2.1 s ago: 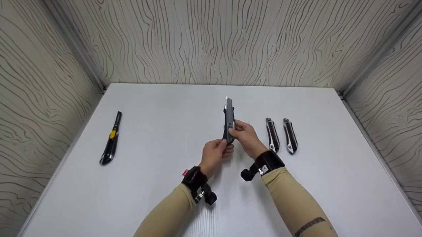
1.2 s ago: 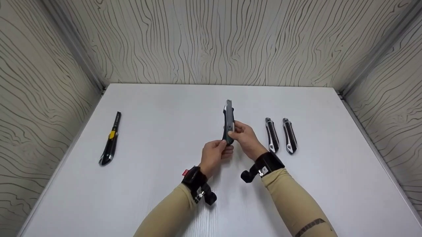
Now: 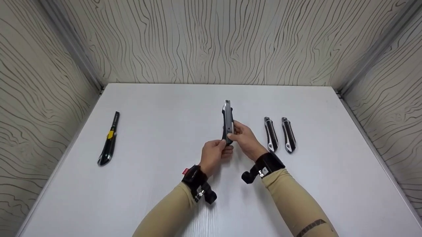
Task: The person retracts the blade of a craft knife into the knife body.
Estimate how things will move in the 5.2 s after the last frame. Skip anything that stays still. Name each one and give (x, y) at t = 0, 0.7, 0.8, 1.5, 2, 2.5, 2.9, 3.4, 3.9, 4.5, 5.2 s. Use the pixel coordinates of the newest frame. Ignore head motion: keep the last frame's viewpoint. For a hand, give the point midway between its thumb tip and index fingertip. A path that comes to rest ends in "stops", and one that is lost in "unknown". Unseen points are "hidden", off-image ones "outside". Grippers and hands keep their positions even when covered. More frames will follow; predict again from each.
grey and teal craft knife: (228, 122) (232, 123) (234, 123) (254, 128) (255, 131) (253, 134) stops
left hand: (233, 148) (236, 148) (237, 148) (256, 153) (249, 152) (238, 149) (236, 150) (235, 150) (234, 150) (218, 143) (158, 141)
right hand: (234, 134) (237, 134) (239, 134) (258, 139) (260, 141) (259, 143) (259, 145) (265, 148) (265, 147) (258, 138) (211, 144)

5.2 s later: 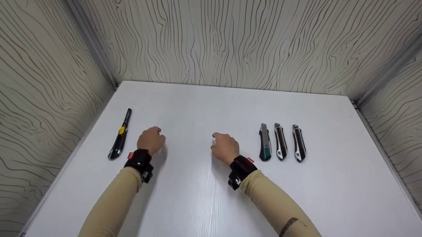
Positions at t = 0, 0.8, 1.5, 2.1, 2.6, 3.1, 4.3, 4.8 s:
black and yellow craft knife: (120, 136) (120, 136) (121, 137) (150, 128) (197, 127) (228, 132) (236, 137) (235, 142)
left hand: (166, 139) (124, 152) (124, 154) (151, 147) (197, 146) (227, 151) (238, 160) (237, 167)
right hand: (218, 146) (206, 149) (212, 150) (215, 149) (231, 144) (242, 137) stops

